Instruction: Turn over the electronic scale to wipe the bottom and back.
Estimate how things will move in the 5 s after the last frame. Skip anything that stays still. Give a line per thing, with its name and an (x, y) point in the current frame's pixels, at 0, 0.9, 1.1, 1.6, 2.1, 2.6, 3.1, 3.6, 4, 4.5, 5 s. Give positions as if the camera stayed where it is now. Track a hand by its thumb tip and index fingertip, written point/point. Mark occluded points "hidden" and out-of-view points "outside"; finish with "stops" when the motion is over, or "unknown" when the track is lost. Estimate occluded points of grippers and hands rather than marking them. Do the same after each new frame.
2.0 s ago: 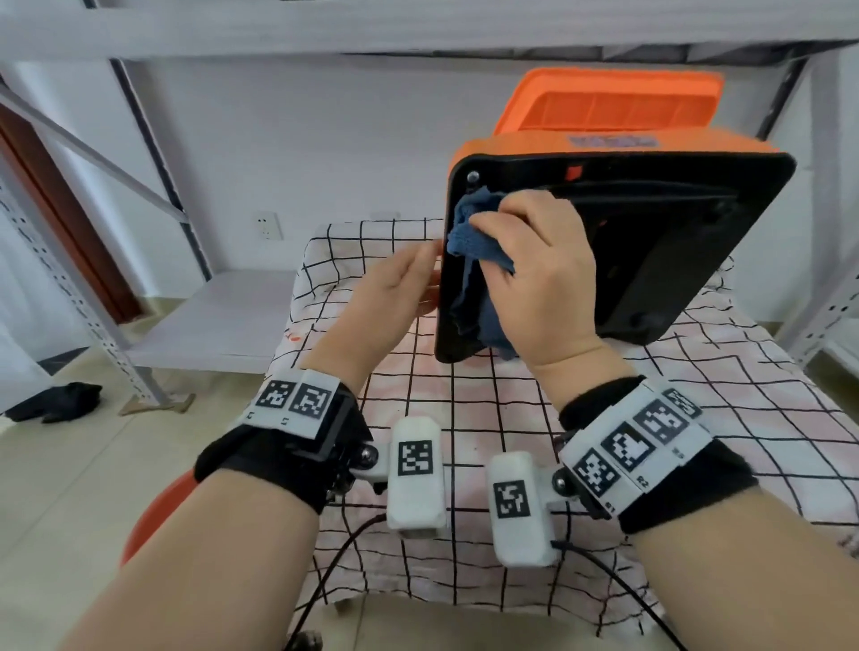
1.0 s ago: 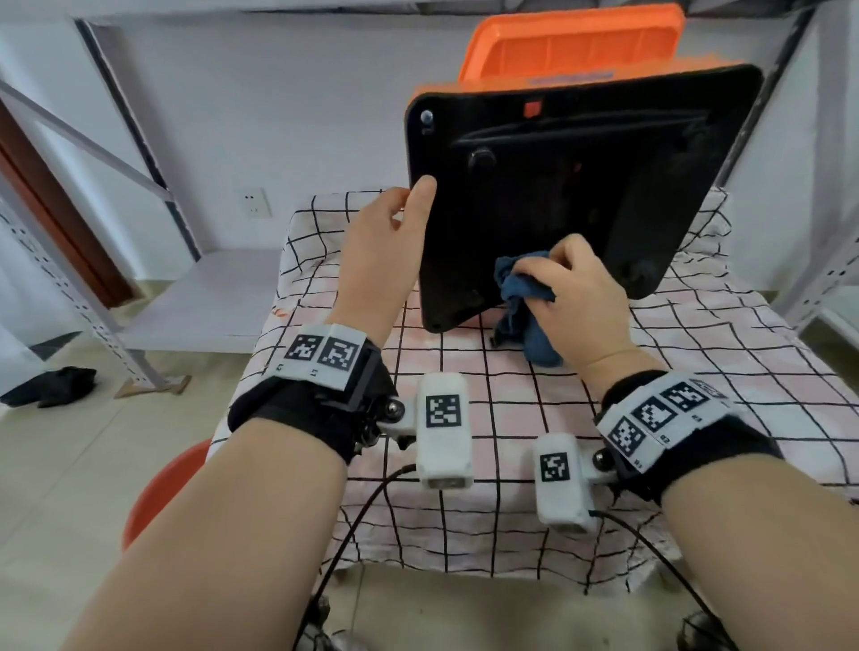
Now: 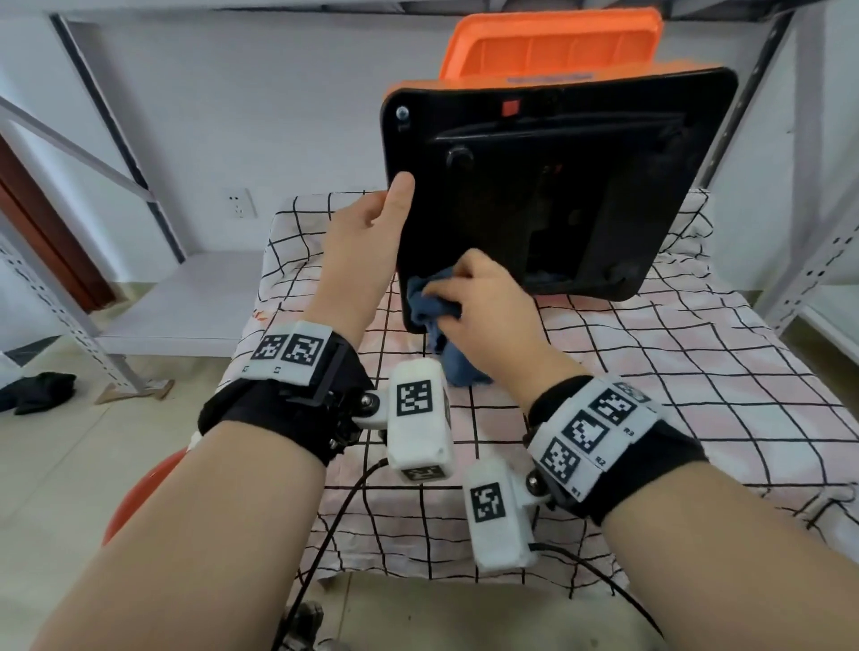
orange and black electronic scale: (550, 174) (587, 191) (574, 185) (580, 188) (560, 165) (550, 164) (527, 168) (517, 168) stops
blue cloth: (440, 322) (450, 342) (456, 342) (470, 315) (474, 324) (508, 327) (528, 285) (518, 295) (498, 303) (475, 270) (480, 161)
left hand: (419, 161)/(422, 223) (418, 228)/(428, 259) (407, 224)/(414, 262) (441, 265)/(429, 272) (468, 208)/(461, 228) (456, 207)/(460, 217) (428, 197)/(438, 218) (383, 200)/(392, 236) (372, 202)/(393, 226) (374, 203)/(394, 224) (385, 194)/(380, 190)
right hand: (433, 303)/(419, 279) (459, 308)/(473, 300) (465, 303)/(478, 293) (480, 267)/(504, 261) (469, 337)/(463, 313) (510, 292)/(515, 282) (532, 242)/(541, 223) (526, 288)/(503, 271) (500, 290)/(479, 278) (463, 277)/(465, 260) (482, 146)/(475, 93)

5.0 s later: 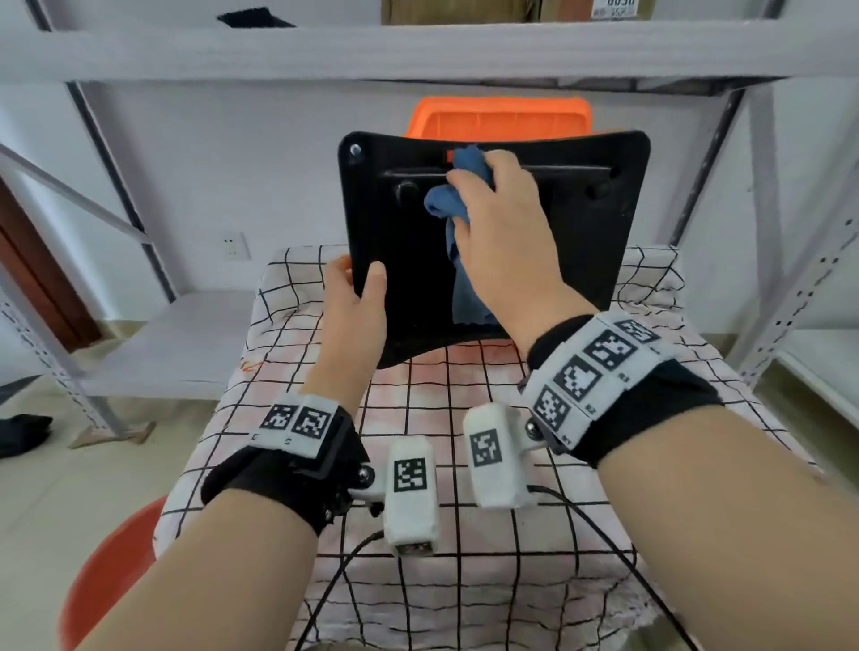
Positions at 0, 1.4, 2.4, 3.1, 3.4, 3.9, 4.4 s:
blue cloth: (460, 228) (546, 262) (501, 222) (578, 215) (577, 307) (575, 290) (597, 291)
left hand: (372, 257)/(367, 251) (396, 160)/(405, 157) (457, 195)/(462, 158) (525, 203)/(486, 162) (497, 200)/(485, 140) (473, 189)/(485, 139) (471, 195)/(486, 143)
right hand: (462, 215)/(455, 169) (522, 195)/(510, 200) (512, 181)/(485, 160) (596, 196)/(586, 169) (580, 289)/(579, 269) (579, 255)/(572, 233) (599, 249)/(584, 224)

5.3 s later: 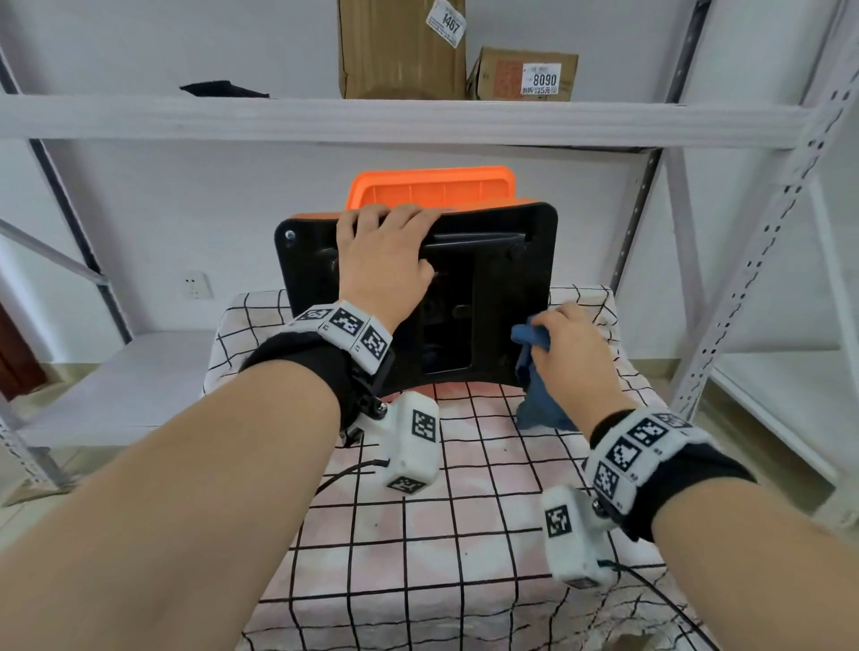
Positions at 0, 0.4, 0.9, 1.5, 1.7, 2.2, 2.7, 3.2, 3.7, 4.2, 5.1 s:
blue cloth: (534, 378) (492, 353) (434, 326) (436, 382) (454, 405) (448, 305) (434, 322) (407, 405) (508, 362) (493, 361) (485, 364)
left hand: (417, 255)/(432, 206) (422, 263)/(425, 214) (424, 276)/(420, 236) (420, 253)/(423, 230) (419, 253)/(422, 233) (391, 270)/(409, 229) (347, 354)/(329, 341) (348, 329)/(347, 327) (334, 328)/(344, 327) (332, 322)/(347, 323) (335, 334)/(349, 329)
right hand: (537, 335)/(531, 317) (501, 352)/(496, 321) (452, 326)/(439, 312) (440, 352)/(434, 334) (439, 358)/(432, 337) (453, 279)/(445, 258) (430, 309)/(438, 278) (407, 384)/(397, 357) (523, 343)/(537, 325) (515, 340)/(533, 336) (492, 342)/(503, 334)

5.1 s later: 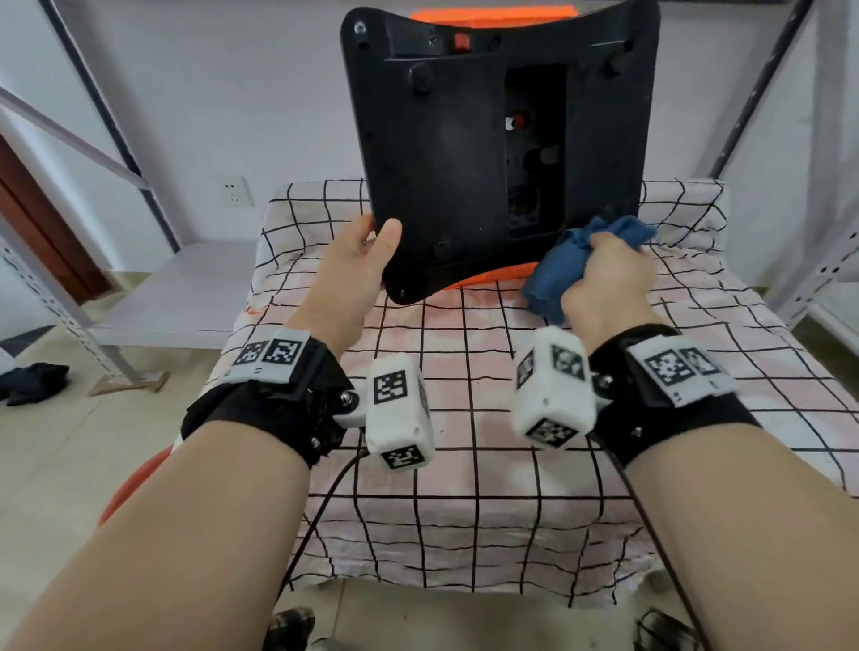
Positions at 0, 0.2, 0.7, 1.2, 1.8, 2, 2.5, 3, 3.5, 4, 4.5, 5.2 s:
orange and black electronic scale: (499, 148) (494, 144) (505, 139) (506, 144) (512, 143) (502, 146) (507, 145) (510, 149) (508, 152) (551, 165) (559, 169) (603, 217)
blue cloth: (566, 266) (496, 281) (436, 303) (410, 261) (487, 321) (498, 316) (431, 316) (584, 269) (495, 278) (459, 313) (608, 217) (620, 327)
left hand: (394, 219)/(409, 215) (389, 226)/(406, 215) (398, 229)/(413, 219) (385, 216)/(407, 229) (381, 216)/(401, 222) (380, 212)/(399, 215) (380, 218)/(397, 230) (404, 206)/(398, 192) (405, 217)/(402, 198) (408, 185)/(397, 166) (416, 203)/(383, 204) (456, 299)/(437, 238)
right hand: (580, 237)/(592, 230) (508, 252)/(524, 251) (442, 256)/(453, 234) (410, 279)/(395, 259) (492, 284)/(471, 267) (511, 260)/(500, 261) (439, 278)/(412, 257) (640, 223)/(648, 217) (509, 240)/(519, 215) (456, 289)/(442, 264) (676, 186)/(671, 171) (673, 257)/(653, 267)

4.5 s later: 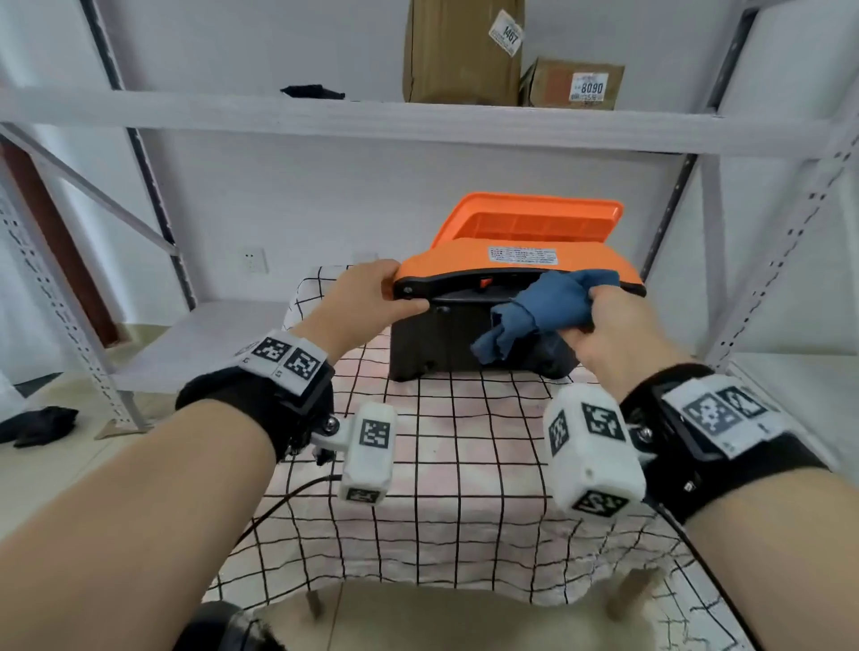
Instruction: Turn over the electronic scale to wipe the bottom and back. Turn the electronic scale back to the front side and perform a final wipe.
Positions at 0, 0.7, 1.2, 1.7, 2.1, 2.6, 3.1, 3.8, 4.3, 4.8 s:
orange and black electronic scale: (510, 282) (532, 314) (535, 325) (479, 311) (506, 340) (531, 386) (514, 383) (472, 360) (463, 364) (464, 362)
blue cloth: (544, 309) (548, 378) (543, 397) (541, 346) (610, 315) (654, 397) (646, 397) (586, 363) (416, 245) (409, 299)
left hand: (426, 299)/(405, 299) (449, 358)/(438, 322) (475, 317)/(474, 292) (467, 245)/(465, 248) (521, 269)/(513, 269) (454, 330)/(423, 328) (396, 330)/(390, 350) (364, 307)/(365, 318) (363, 298)/(377, 306) (372, 297)/(386, 296)
right hand: (580, 294)/(580, 283) (575, 337)/(563, 342) (584, 329)/(545, 351) (543, 285)/(532, 302) (595, 247)/(618, 264) (621, 339)/(629, 333) (604, 318)/(610, 326) (555, 312)/(579, 317) (429, 215)/(436, 175) (396, 305)/(407, 304)

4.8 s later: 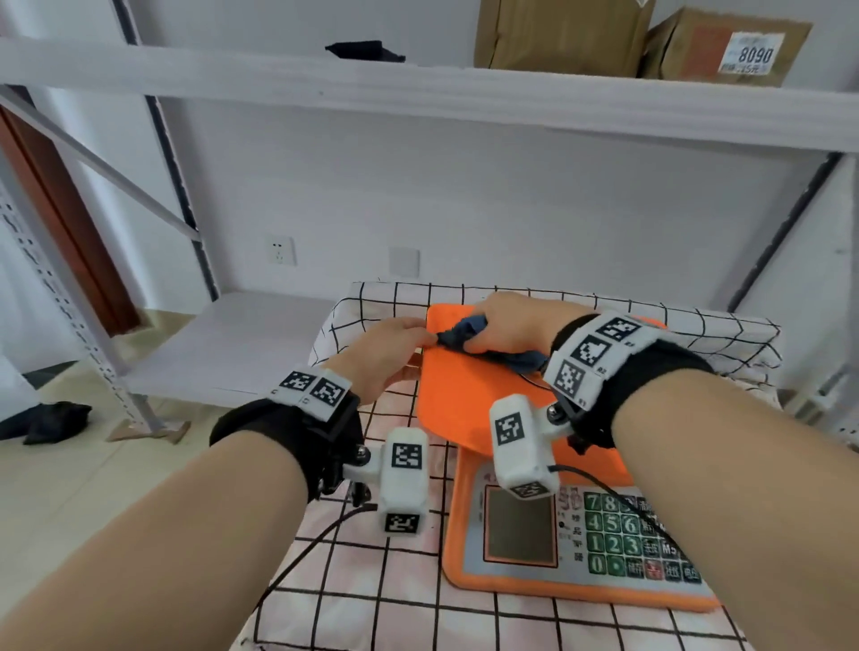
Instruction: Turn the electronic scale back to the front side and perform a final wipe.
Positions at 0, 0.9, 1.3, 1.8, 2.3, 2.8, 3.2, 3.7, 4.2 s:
orange and black electronic scale: (557, 443) (560, 440) (555, 443) (559, 449) (568, 443) (579, 437) (578, 435) (578, 441) (581, 463)
blue cloth: (481, 342) (465, 340) (458, 338) (473, 343) (476, 390) (443, 413) (437, 391) (453, 427) (588, 453)
left hand: (433, 340)/(450, 336) (426, 345)/(448, 335) (429, 344)/(449, 339) (433, 345)/(448, 342) (426, 360)/(447, 355) (419, 378)/(439, 379) (421, 373)/(431, 375) (416, 375)/(425, 385) (417, 386)/(423, 413)
right hand: (464, 351)/(475, 347) (456, 341)/(439, 342) (460, 339)/(431, 350) (469, 343)/(446, 354) (479, 389)/(452, 407) (434, 429)/(455, 440) (431, 396)/(442, 404) (456, 425)/(485, 456) (630, 449)/(586, 463)

